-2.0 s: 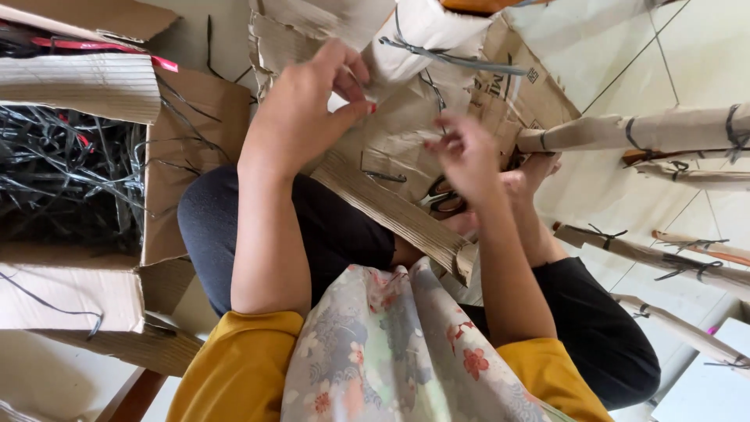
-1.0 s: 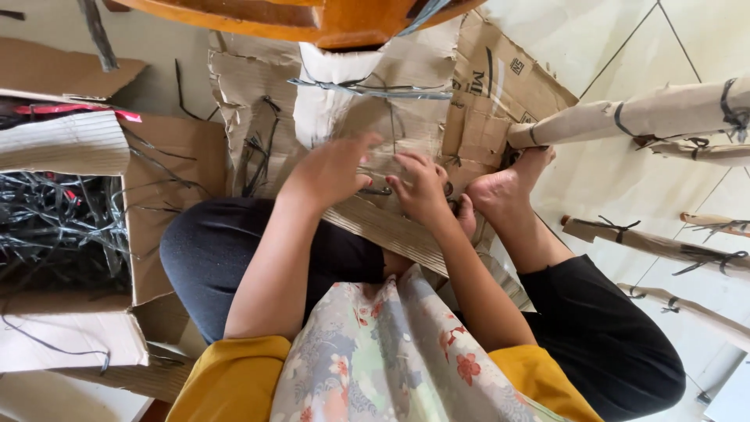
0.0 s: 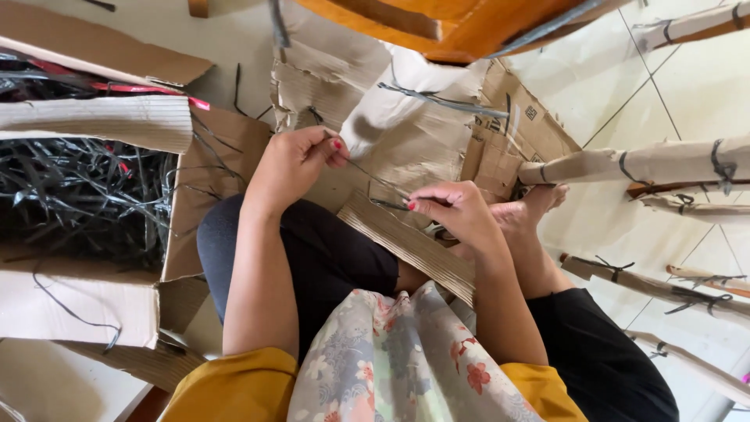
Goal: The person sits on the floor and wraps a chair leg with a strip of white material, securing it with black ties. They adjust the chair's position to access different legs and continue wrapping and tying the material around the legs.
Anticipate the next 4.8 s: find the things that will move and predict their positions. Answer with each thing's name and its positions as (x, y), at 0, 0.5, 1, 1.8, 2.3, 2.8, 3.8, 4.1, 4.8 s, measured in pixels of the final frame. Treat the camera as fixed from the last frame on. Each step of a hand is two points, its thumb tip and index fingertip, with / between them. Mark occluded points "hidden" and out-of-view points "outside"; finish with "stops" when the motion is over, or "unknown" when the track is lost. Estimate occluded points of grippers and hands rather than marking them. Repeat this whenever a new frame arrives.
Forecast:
thin black tie: (375, 177) (418, 128) (366, 91) (347, 125) (363, 123) (356, 124) (368, 134) (362, 136) (354, 128)
left hand: (337, 140)/(341, 156) (339, 132)/(337, 130) (346, 86)/(365, 100) (336, 133)/(339, 155) (387, 155)/(388, 157) (383, 154)/(392, 150) (370, 134)/(365, 122) (369, 167)/(370, 162) (339, 103)/(352, 116)
right hand: (410, 201)/(408, 195) (471, 139)/(470, 130) (416, 106)/(434, 121) (402, 135)/(400, 141) (393, 170)/(391, 173) (389, 159)/(389, 146) (381, 154)/(373, 158) (377, 159)/(372, 159) (365, 162)/(368, 173)

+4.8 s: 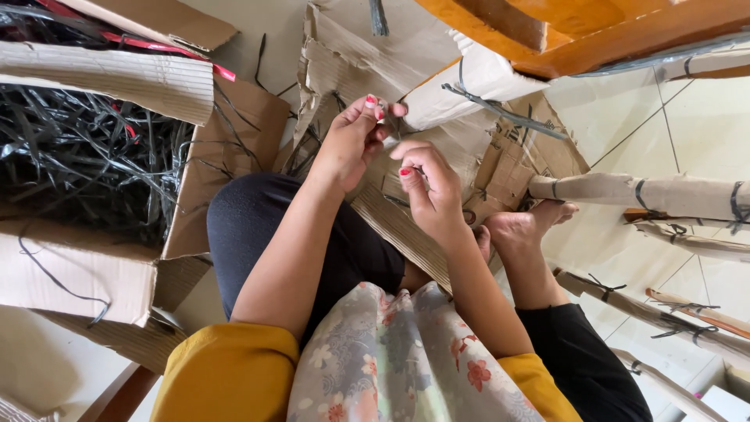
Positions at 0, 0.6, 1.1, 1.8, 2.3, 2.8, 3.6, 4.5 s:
thin black tie: (394, 127) (405, 121) (408, 125) stops
left hand: (373, 96)/(385, 112) (355, 89)/(363, 108) (407, 140)/(406, 152) (421, 144)/(424, 134) (431, 138)/(433, 132) (411, 142)/(422, 144) (426, 131)/(427, 135) (434, 133)/(428, 130)
right hand: (404, 164)/(402, 175) (432, 149)/(429, 155) (445, 137)/(432, 146) (438, 134)/(435, 144) (442, 152)/(444, 161) (441, 119)/(444, 130) (442, 115)/(445, 125) (490, 136)/(479, 141)

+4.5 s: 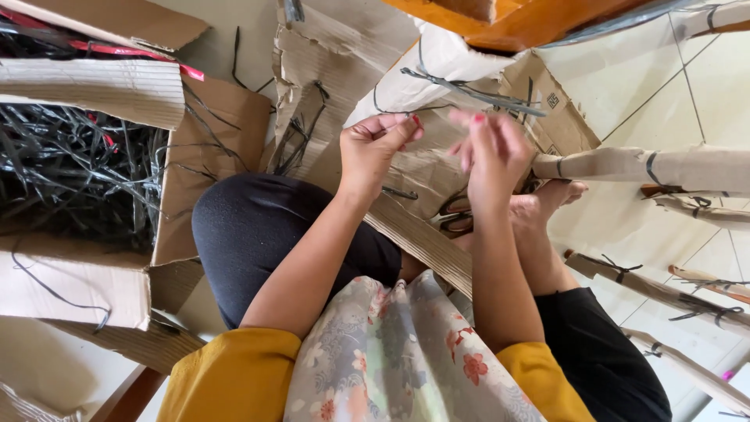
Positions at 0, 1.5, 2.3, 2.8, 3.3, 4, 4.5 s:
left hand: (419, 120)/(413, 117) (409, 114)/(412, 121) (409, 116)/(413, 123) (408, 124)/(411, 122) (406, 125)/(413, 120) (392, 130)/(393, 127) (387, 130)/(388, 125)
right hand: (477, 119)/(467, 125) (410, 124)/(412, 114) (421, 122)/(423, 123) (419, 118)/(425, 111) (426, 119)/(431, 103) (435, 109)/(439, 101) (437, 94)/(438, 93)

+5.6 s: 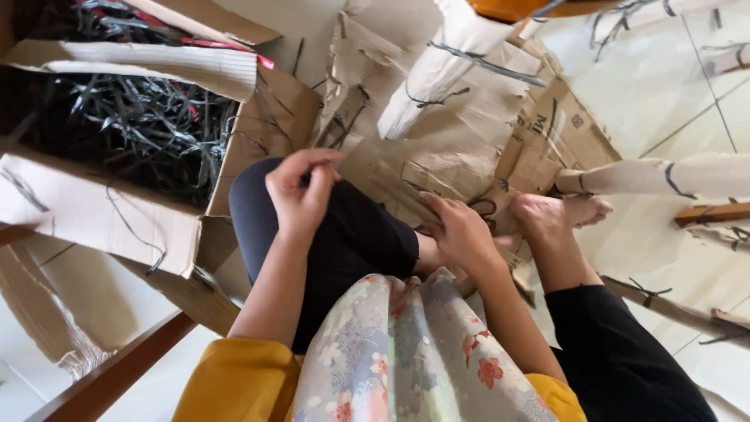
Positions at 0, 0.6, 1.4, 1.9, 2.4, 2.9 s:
corrugated cardboard strip: (410, 202) (394, 225) (399, 213) stops
long grey-black plastic tie: (349, 123) (349, 123) (356, 118) (346, 90) (370, 74) (385, 75)
short black tie strand: (334, 127) (334, 127) (334, 152) (312, 142) (322, 108) (238, 105)
left hand: (327, 161)/(341, 154) (250, 133)/(260, 132) (255, 124)/(264, 117) (325, 131)/(323, 118) (309, 130)/(317, 131) (230, 116)/(235, 112)
right hand: (426, 228)/(426, 197) (359, 194)/(376, 195) (365, 127)/(361, 127) (357, 102)/(351, 107) (361, 104)/(347, 98) (345, 72)/(325, 76)

